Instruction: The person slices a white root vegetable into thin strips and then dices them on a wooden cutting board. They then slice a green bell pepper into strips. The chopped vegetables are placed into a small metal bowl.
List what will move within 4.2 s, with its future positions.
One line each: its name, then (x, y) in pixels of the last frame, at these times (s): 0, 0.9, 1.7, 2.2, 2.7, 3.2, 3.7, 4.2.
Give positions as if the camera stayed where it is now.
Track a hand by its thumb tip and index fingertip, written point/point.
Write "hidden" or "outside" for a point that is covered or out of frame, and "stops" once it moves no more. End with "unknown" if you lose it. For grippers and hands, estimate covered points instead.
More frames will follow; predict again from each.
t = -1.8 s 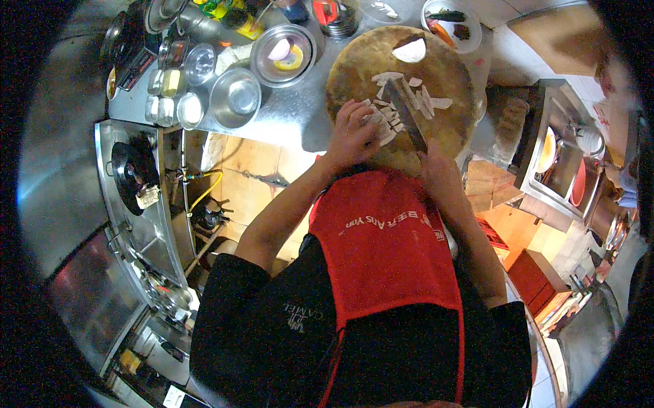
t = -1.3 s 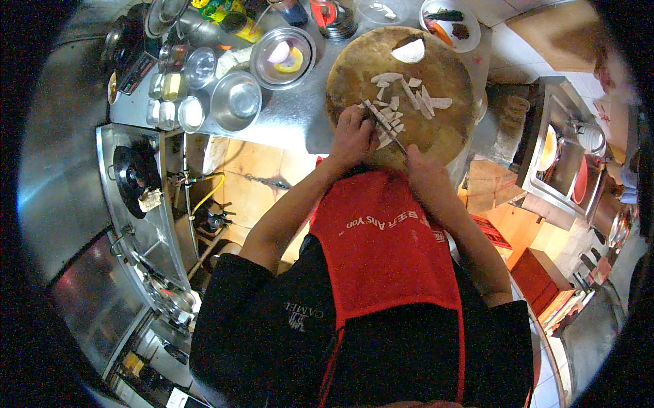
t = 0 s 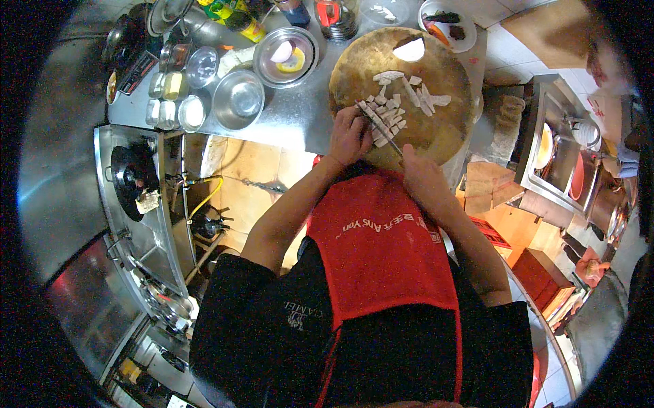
steel cleaver: (381, 128) (373, 120) (362, 125) (363, 123) (429, 139) (386, 143) (414, 52) (456, 93)
batch of cut white root vegetable pieces: (382, 119) (379, 118) (379, 118) (379, 118) (386, 116) (385, 111) (401, 19) (383, 7)
left hand: (367, 129)/(365, 118) (358, 134)/(354, 119) (364, 136)/(357, 126) (364, 136)/(360, 126) (384, 137)/(380, 98) (395, 129)/(397, 111) (410, 21)/(406, 8) (392, 2)/(392, 6)
right hand: (408, 163)/(409, 157) (400, 156)/(404, 148) (399, 162)/(399, 153) (392, 155)/(394, 148) (436, 171)/(435, 173) (385, 172)/(386, 160) (413, 73)/(414, 74) (461, 132)/(461, 123)

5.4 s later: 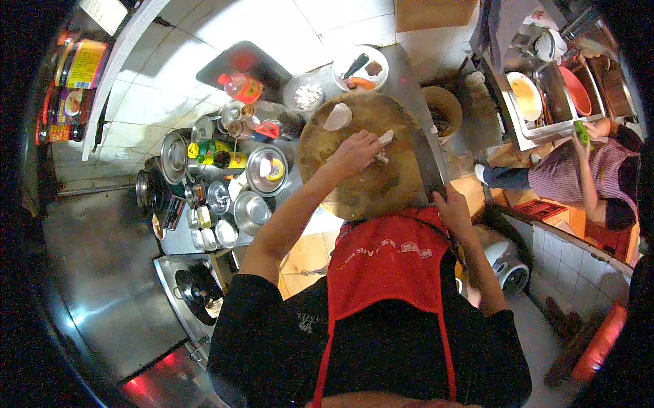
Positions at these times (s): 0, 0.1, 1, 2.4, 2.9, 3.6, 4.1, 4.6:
steel cleaver: (426, 165) (426, 158) (409, 148) (355, 194) (340, 182) (399, 161) stops
batch of cut white root vegetable pieces: (378, 148) (380, 146) (373, 163) stops
left hand: (372, 159)/(379, 146) (376, 153)/(378, 136) (363, 171)/(353, 151) (343, 202)/(339, 196) (341, 198)/(336, 193) (386, 167)/(374, 144) (372, 161)/(367, 153) (375, 168)/(368, 156)
right hand: (435, 193)/(439, 186) (435, 187)/(439, 178) (427, 174)/(432, 168) (390, 205)/(391, 201) (374, 200)/(376, 193) (422, 188)/(425, 184) (417, 190)/(421, 184) (415, 193)/(418, 186)

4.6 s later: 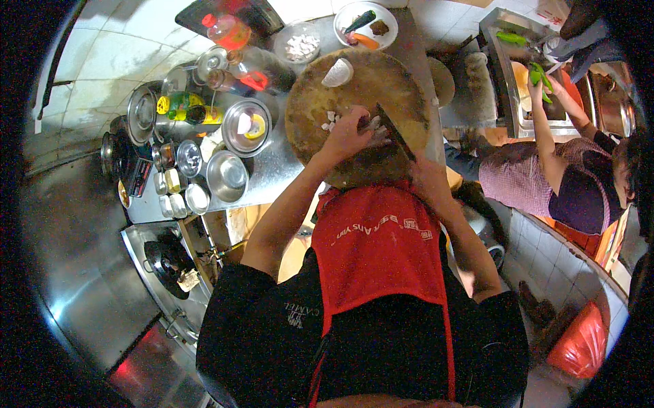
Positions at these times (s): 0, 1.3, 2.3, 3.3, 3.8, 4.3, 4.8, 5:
steel cleaver: (394, 131) (385, 129) (372, 123) (370, 129) (376, 147) (362, 128) (382, 148) (385, 152)
left hand: (371, 133)/(365, 119) (377, 146)/(376, 133) (370, 145)/(368, 137) (365, 145)/(364, 139) (360, 144)/(359, 137) (356, 144)/(356, 137) (358, 148)/(355, 142) (357, 155)/(354, 146)
right hand: (412, 165)/(416, 158) (410, 160)/(410, 154) (393, 156)/(394, 148) (389, 162)/(391, 154) (400, 181)/(402, 173) (380, 162)/(385, 153) (403, 184)/(407, 173) (407, 187)/(411, 176)

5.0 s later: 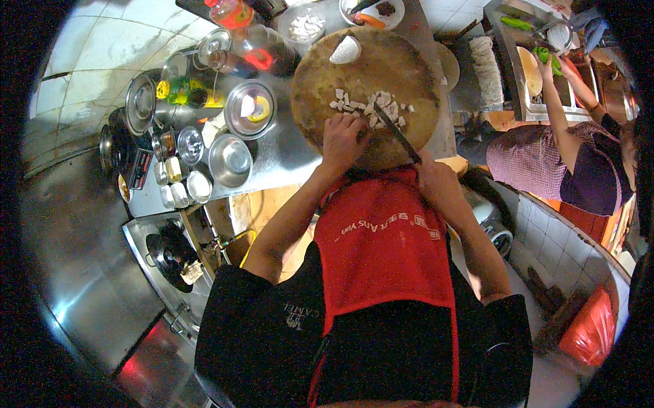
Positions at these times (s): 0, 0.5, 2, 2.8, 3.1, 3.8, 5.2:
steel cleaver: (395, 131) (392, 132) (434, 122) (359, 95) (328, 34) (408, 72) (388, 96)
batch of cut white root vegetable pieces: (376, 108) (376, 108) (383, 116) (349, 93) (303, 11) hidden (307, 25)
half-round white root vegetable chunk: (345, 50) (345, 50) (345, 50) (345, 50) (345, 50) (345, 50) (371, 107)
left hand: (366, 134)/(364, 125) (366, 132)/(362, 120) (391, 126)/(384, 94) (360, 92)/(346, 77) (310, 6)/outside (324, 20)/(315, 15) (374, 117)/(360, 98)
right hand: (419, 167)/(423, 155) (421, 166)/(424, 159) (443, 147)/(445, 155) (375, 135)/(372, 122) (331, 46)/(340, 34) (416, 103)/(421, 106) (412, 130)/(414, 123)

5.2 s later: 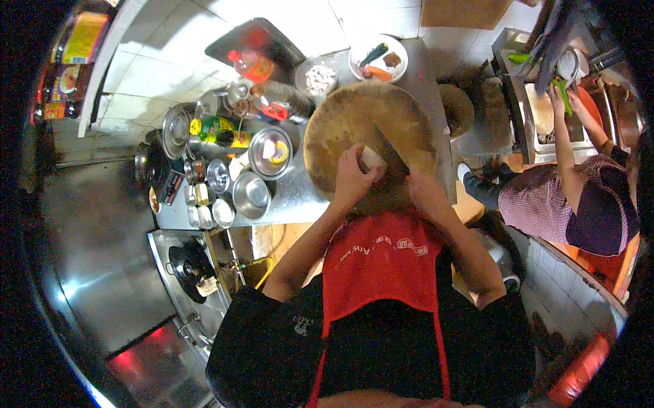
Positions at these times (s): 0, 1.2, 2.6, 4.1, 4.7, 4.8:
steel cleaver: (389, 148) (371, 156) (371, 161) (377, 167) (368, 162) (367, 161)
left hand: (376, 168)/(363, 150) (379, 174)/(372, 160) (376, 176)/(372, 164) (373, 172)/(371, 163) (372, 174)/(369, 168) (370, 174)/(367, 168)
right hand: (410, 180)/(413, 173) (398, 184)/(401, 172) (396, 190)/(398, 179) (408, 203)/(408, 190) (395, 197)/(396, 183) (391, 191)/(395, 185)

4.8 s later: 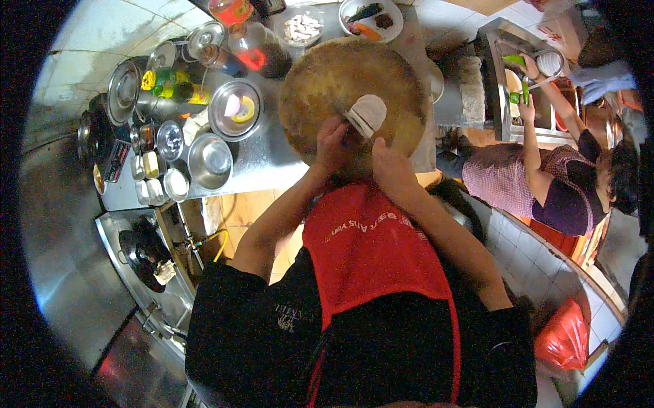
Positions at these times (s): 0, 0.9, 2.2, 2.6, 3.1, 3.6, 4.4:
steel cleaver: (353, 121) (359, 108) (335, 111) (331, 109) (333, 127) (325, 122) (370, 95)
half-round white root vegetable chunk: (365, 115) (376, 107) stops
white root vegetable slice: hidden (363, 138) (334, 124) (329, 129) (332, 129) (336, 123) (337, 122)
left hand: (354, 136)/(351, 129) (355, 131)/(360, 121) (327, 125)/(330, 114) (319, 141)/(321, 130) (323, 141)/(324, 131) (325, 142)/(325, 134) (327, 121)/(344, 105)
right hand: (378, 154)/(382, 149) (383, 133)/(386, 127) (362, 143)/(364, 137) (358, 139)/(360, 129) (368, 153)/(366, 142) (360, 147)/(361, 140) (384, 130)/(391, 126)

